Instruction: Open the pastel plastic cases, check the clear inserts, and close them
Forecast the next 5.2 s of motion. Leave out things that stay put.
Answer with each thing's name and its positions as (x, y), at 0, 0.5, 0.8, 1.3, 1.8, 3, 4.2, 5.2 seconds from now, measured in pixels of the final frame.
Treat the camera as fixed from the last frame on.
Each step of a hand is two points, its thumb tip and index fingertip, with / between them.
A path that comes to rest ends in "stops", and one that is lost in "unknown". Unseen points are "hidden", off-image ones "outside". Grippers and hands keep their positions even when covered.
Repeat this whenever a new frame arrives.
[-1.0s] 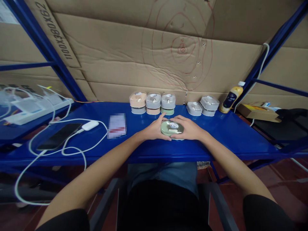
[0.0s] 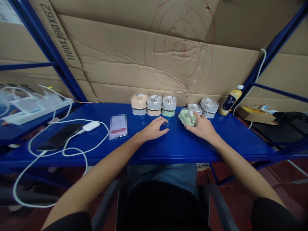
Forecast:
green plastic case: (187, 117) (194, 103) (194, 103) (197, 104) stops
gray plastic case: (169, 101) (169, 101) (169, 101) (168, 102) (176, 115) (174, 127) (175, 129) (172, 128)
clear plastic lid: hidden hidden hidden hidden hidden (192, 111) (176, 124) (172, 126)
left hand: (169, 129)/(169, 125) (169, 130)/(168, 125) (169, 130)/(169, 125) (168, 130)/(168, 125) (168, 126)/(163, 109) (171, 134)/(173, 128) (172, 138)/(168, 112) (171, 140)/(171, 117)
right hand: (185, 125)/(193, 111) (188, 107)/(199, 100) (189, 105)/(200, 100) (167, 113)/(167, 97) (178, 127)/(176, 107) (189, 112)/(189, 108) (174, 132)/(172, 117) (169, 136)/(168, 120)

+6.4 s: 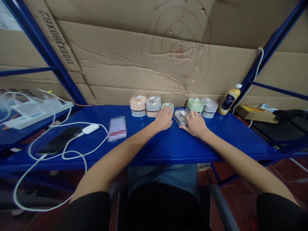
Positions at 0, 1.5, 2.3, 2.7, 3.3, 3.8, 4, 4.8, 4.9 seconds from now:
gray plastic case: (181, 118) (182, 110) stops
green plastic case: (167, 108) (170, 128) (168, 124) (172, 131) (169, 130) (169, 128) (174, 124) (174, 115) (173, 115)
clear plastic lid: hidden (179, 111) (184, 110) (178, 116) (171, 127) (170, 126) (174, 122) hidden hidden
left hand: (171, 122)/(174, 111) (165, 137)/(169, 122) (165, 129)/(164, 126) (169, 139)/(168, 118) (169, 141)/(165, 113) (167, 137)/(166, 118) (161, 126)/(160, 119) (160, 109)/(158, 101) (161, 110)/(158, 99)
right hand: (177, 126)/(185, 116) (176, 118)/(176, 111) (183, 111)/(182, 110) (176, 121)/(176, 112) (168, 138)/(167, 120) (170, 138)/(168, 119) (179, 137)/(175, 117) (174, 117)/(177, 110) (173, 119)/(177, 110)

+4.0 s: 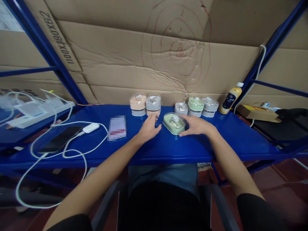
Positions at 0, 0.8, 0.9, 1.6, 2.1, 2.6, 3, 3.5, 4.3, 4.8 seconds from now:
green plastic case: (174, 123) (174, 114) (173, 114) (179, 102) (180, 102) stops
gray plastic case: (154, 102) (154, 101) (154, 101) (154, 101) (157, 100) (170, 125) (170, 126) (167, 117) (170, 128) (168, 127)
clear plastic lid: hidden hidden hidden hidden hidden (172, 121) (171, 119) (186, 115) (179, 117) (169, 125)
left hand: (160, 125)/(160, 118) (160, 108)/(158, 100) (161, 109)/(158, 98) (157, 109)/(157, 99) (160, 109)/(160, 96) (166, 135)/(172, 122) (167, 137)/(166, 115) (162, 122)/(164, 122) (168, 137)/(166, 116) (165, 135)/(165, 114)
right hand: (179, 137)/(175, 116) (174, 116)/(177, 109) (173, 118)/(177, 109) (175, 109)/(183, 100) (173, 105)/(181, 99) (171, 129)/(168, 114) (169, 126)/(168, 113) (183, 118)/(184, 114) (175, 124)/(176, 112) (166, 132)/(167, 117)

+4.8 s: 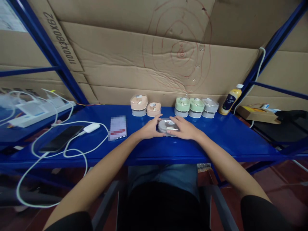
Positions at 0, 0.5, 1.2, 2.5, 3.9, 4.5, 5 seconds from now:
gray plastic case: (168, 127) (170, 120) (167, 109) (171, 113) stops
peach plastic case: (154, 109) (154, 109) (154, 109) (170, 123) (170, 128) (159, 106) (169, 102)
clear plastic lid: (169, 125) (171, 119) hidden hidden hidden hidden hidden
clear plastic lid: hidden hidden hidden (190, 114) (171, 125) hidden hidden
left hand: (165, 136)/(165, 115) (165, 127)/(163, 129) (160, 120)/(160, 111) (166, 130)/(167, 126) (173, 137)/(164, 113) (161, 116)/(153, 104) (175, 101)/(161, 97)
right hand: (166, 132)/(167, 118) (174, 131)/(177, 121) (169, 115)/(172, 118) (185, 119)/(187, 112) (171, 138)/(164, 121) (196, 104)/(188, 108) (197, 105)/(186, 108)

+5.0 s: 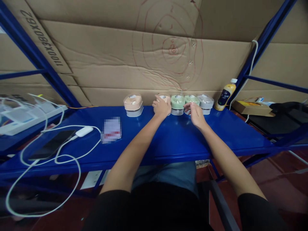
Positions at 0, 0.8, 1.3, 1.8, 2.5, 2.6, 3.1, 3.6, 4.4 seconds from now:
peach plastic case: (133, 101) (138, 97) (168, 129) (165, 123) (168, 128) stops
clear plastic lid: hidden hidden (169, 125) (185, 111) (187, 111) (184, 112) (170, 124) (169, 128) (169, 128)
left hand: (170, 99)/(155, 96) (144, 104)/(132, 95) (169, 141)/(165, 114) (163, 128)/(166, 125) (166, 135)/(168, 127) (167, 138)/(168, 125) (167, 141)/(162, 114) (169, 143)/(166, 119) (169, 143)/(165, 118)
right hand: (191, 102)/(181, 106) (184, 106)/(180, 111) (166, 137)/(162, 115) (181, 114)/(184, 108) (180, 115)/(183, 106) (178, 118)/(180, 107) (167, 135)/(164, 115) (164, 138)/(160, 123) (165, 138)/(160, 123)

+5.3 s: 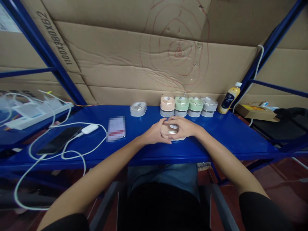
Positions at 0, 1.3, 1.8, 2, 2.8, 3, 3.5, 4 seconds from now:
peach plastic case: (170, 131) hidden (156, 109) stops
gray plastic case: (138, 108) (138, 108) (139, 110) (140, 117) (173, 130) (170, 123) (168, 125) (175, 132)
clear plastic lid: hidden hidden hidden hidden (186, 113) (185, 114) (184, 113) (175, 125)
right hand: (169, 138)/(162, 124) (181, 112)/(178, 120) (178, 115)/(176, 122) (177, 116)/(176, 122) (181, 117)/(183, 110) (181, 118)/(182, 111) (180, 118)/(182, 111) (175, 136)/(171, 121)

